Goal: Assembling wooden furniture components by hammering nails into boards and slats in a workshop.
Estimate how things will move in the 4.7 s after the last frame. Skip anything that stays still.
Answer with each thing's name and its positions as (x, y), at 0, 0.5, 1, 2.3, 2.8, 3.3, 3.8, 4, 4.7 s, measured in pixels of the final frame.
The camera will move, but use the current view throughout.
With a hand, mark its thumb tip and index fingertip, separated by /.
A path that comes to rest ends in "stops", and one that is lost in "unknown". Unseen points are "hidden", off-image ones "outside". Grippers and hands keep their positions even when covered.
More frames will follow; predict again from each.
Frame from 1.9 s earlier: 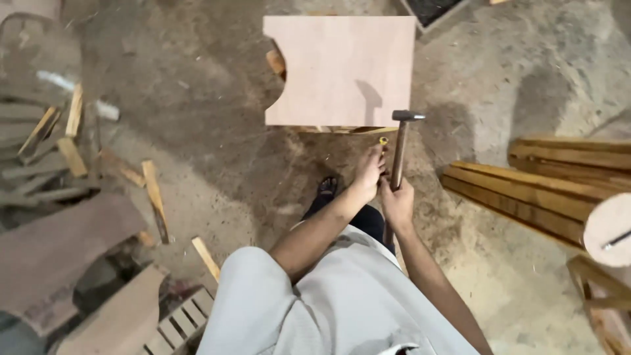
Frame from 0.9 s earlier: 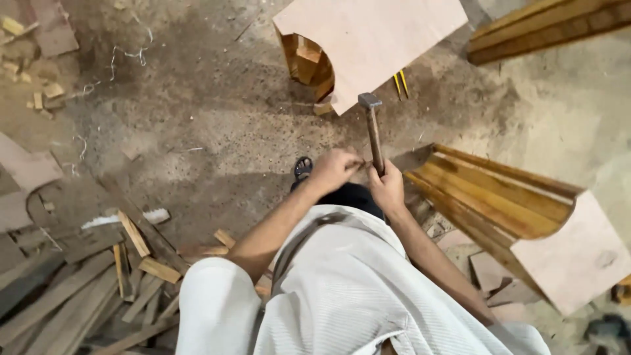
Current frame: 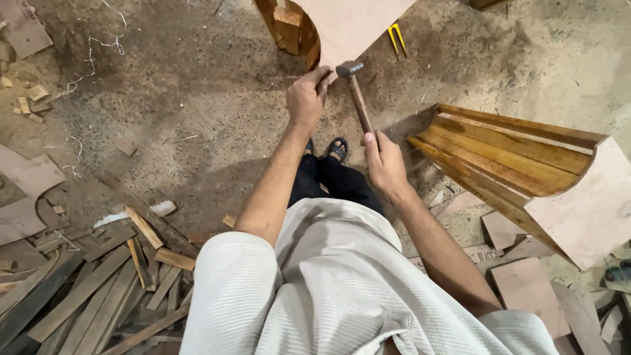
hammer with wooden handle: (361, 110) (367, 121) (380, 45) (375, 39) (373, 88) (431, 124) (366, 70) (365, 109) (371, 93)
left hand: (329, 77)/(330, 68) (331, 80)/(331, 71) (334, 86)/(306, 60) (337, 83)/(317, 66) (339, 85)/(317, 66) (333, 82)/(315, 65) (333, 84)/(315, 66) (335, 84)/(316, 65) (340, 94)/(345, 90)
right hand: (368, 136)/(367, 147) (370, 136)/(368, 144) (355, 70)/(364, 74) (350, 54)/(362, 59) (388, 104)/(388, 123) (396, 123)/(391, 134) (384, 101)/(385, 119) (387, 120)/(387, 129) (367, 123)/(370, 122)

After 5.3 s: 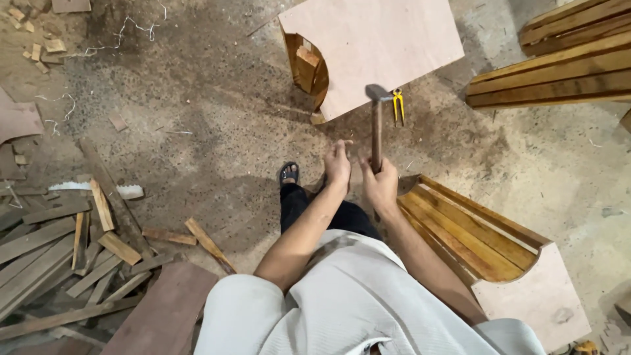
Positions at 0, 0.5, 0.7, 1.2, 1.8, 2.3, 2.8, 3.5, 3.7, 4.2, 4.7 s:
hammer with wooden handle: (377, 138) (371, 135) (366, 139) (358, 141) (403, 177) (370, 153) (466, 163) outside outside outside outside
small metal nail: (349, 142) (337, 109) (336, 112) (336, 112) (338, 110) hidden hidden hidden hidden hidden hidden
left hand: (339, 143)/(351, 147) (335, 111)/(335, 104) (335, 114)/(336, 108) (333, 114)/(335, 107) (336, 90)/(329, 91) (337, 96)/(329, 94) (394, 98)/(389, 98) (513, 27)/(509, 36) outside outside outside
right hand: (360, 161)/(365, 166) (372, 153)/(363, 162) (372, 161)/(364, 171) (369, 160)/(368, 171) (378, 152)/(374, 168) (374, 169)/(373, 182) (471, 174)/(463, 184) outside/(571, 5) outside outside outside

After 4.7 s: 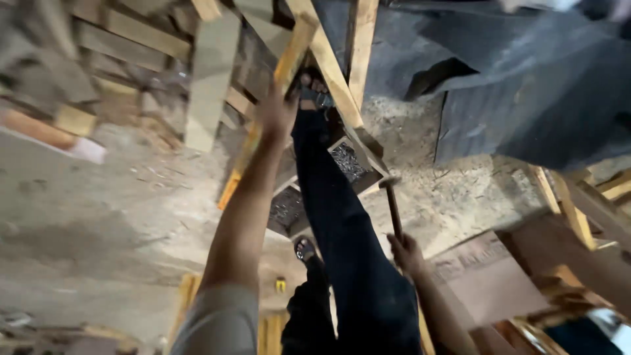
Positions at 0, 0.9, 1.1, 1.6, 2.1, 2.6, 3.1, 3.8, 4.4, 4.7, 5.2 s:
hammer with wooden handle: (395, 217) (408, 212) (414, 216) (429, 217) outside outside outside outside outside outside outside
yellow-orange wooden slat: (266, 113) (270, 112) (270, 126) (254, 215) (260, 283) (259, 288) (244, 297) (242, 278) (258, 345) outside outside
left hand: (298, 101)/(273, 81) (288, 120)/(271, 103) (309, 77)/(279, 59) (249, 272)/(224, 256) outside outside outside outside outside outside outside
right hand: (390, 236)/(393, 245) (405, 233)/(411, 238) (414, 249)/(419, 249) (427, 261)/(434, 255) outside outside outside outside outside outside outside

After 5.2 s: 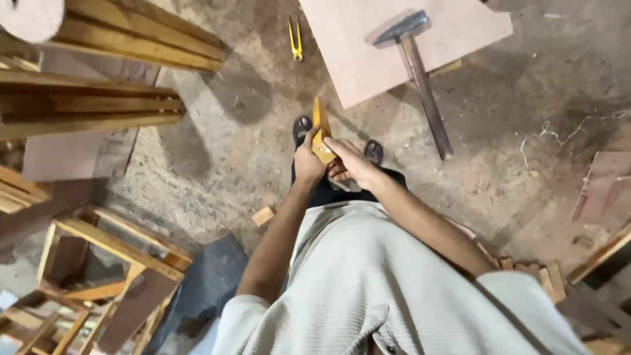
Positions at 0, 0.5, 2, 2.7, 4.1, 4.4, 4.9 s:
yellow-orange wooden slat: (321, 133) (344, 145) (365, 127) (357, 108) (345, 106) stops
left hand: (333, 147)/(319, 126) (341, 185)/(339, 167) (325, 192)/(322, 189) (335, 147)/(322, 135) (354, 108)/(337, 98) (346, 111)/(327, 100) (348, 138)/(356, 135)
right hand: (336, 133)/(325, 150) (352, 173)/(348, 174) (367, 139)/(361, 125) (362, 102)/(359, 103) (369, 95)/(373, 92) (373, 103)/(376, 102) (372, 168)/(372, 163)

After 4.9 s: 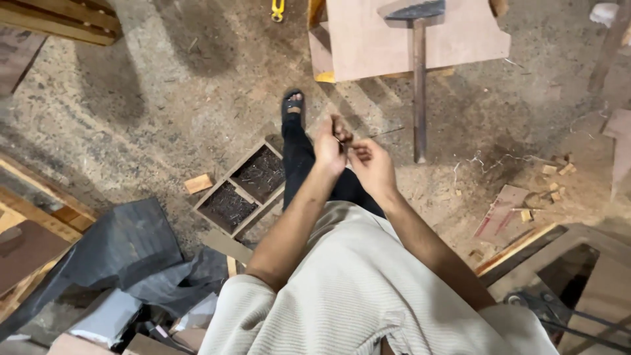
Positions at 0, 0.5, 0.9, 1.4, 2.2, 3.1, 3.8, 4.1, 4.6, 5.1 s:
hammer with wooden handle: (419, 77) (419, 77) (422, 71) (401, 117) (370, 122) (394, 70) (393, 68) (392, 71) (399, 72) (397, 120)
yellow-orange wooden slat: (328, 77) (328, 77) (328, 77) (328, 77) hidden (328, 79) (323, 80) (323, 83) (329, 91) (325, 81)
small metal nail: (348, 145) (364, 140) (359, 94) (351, 70) (339, 87) (331, 83) stops
left hand: (329, 114)/(338, 113) (356, 148)/(361, 136) (349, 104)/(355, 93) (342, 77)/(344, 69) (331, 90)/(333, 82) (340, 90)/(328, 65) (333, 89)/(324, 72) (334, 92)/(324, 75) (344, 38)/(336, 36) (348, 33)/(346, 39)
right hand: (349, 151)/(350, 147) (370, 147)/(380, 131) (394, 120)/(407, 109) (399, 140)/(396, 146) (369, 144)/(367, 154) (360, 78)/(373, 77) (355, 83)/(367, 80) (355, 85)/(366, 85) (358, 90)/(367, 90) (389, 154)/(378, 159)

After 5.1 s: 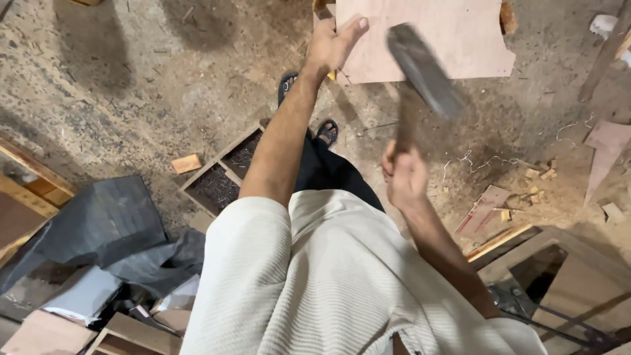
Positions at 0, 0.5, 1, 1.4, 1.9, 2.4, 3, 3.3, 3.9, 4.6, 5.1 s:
hammer with wooden handle: (407, 120) (376, 121) (385, 116) (393, 114) (392, 134) (410, 122) (395, 116) (393, 121) (390, 129) (440, 152) (373, 123)
small metal nail: hidden hidden hidden hidden hidden (384, 145) (364, 66) (364, 70) (357, 77) (357, 77) hidden
left hand: (363, 25)/(359, 30) (362, 19)/(360, 25) (362, 22)/(357, 25) (342, 68)/(347, 67) (359, 127)/(369, 124) (377, 128)/(382, 131) (364, 69)/(366, 61) (362, 73)/(365, 66) (354, 37)/(350, 33) (356, 28)/(347, 40) (352, 23)/(341, 35)
right hand: (398, 156)/(385, 159) (383, 162)/(378, 162) (378, 141)/(373, 158) (373, 142)/(371, 146) (372, 161)/(372, 160) (395, 152)/(393, 155) (389, 146)/(381, 153) (394, 152)/(380, 159) (392, 157)/(381, 175) (407, 154)/(396, 165) (385, 148)/(379, 160)

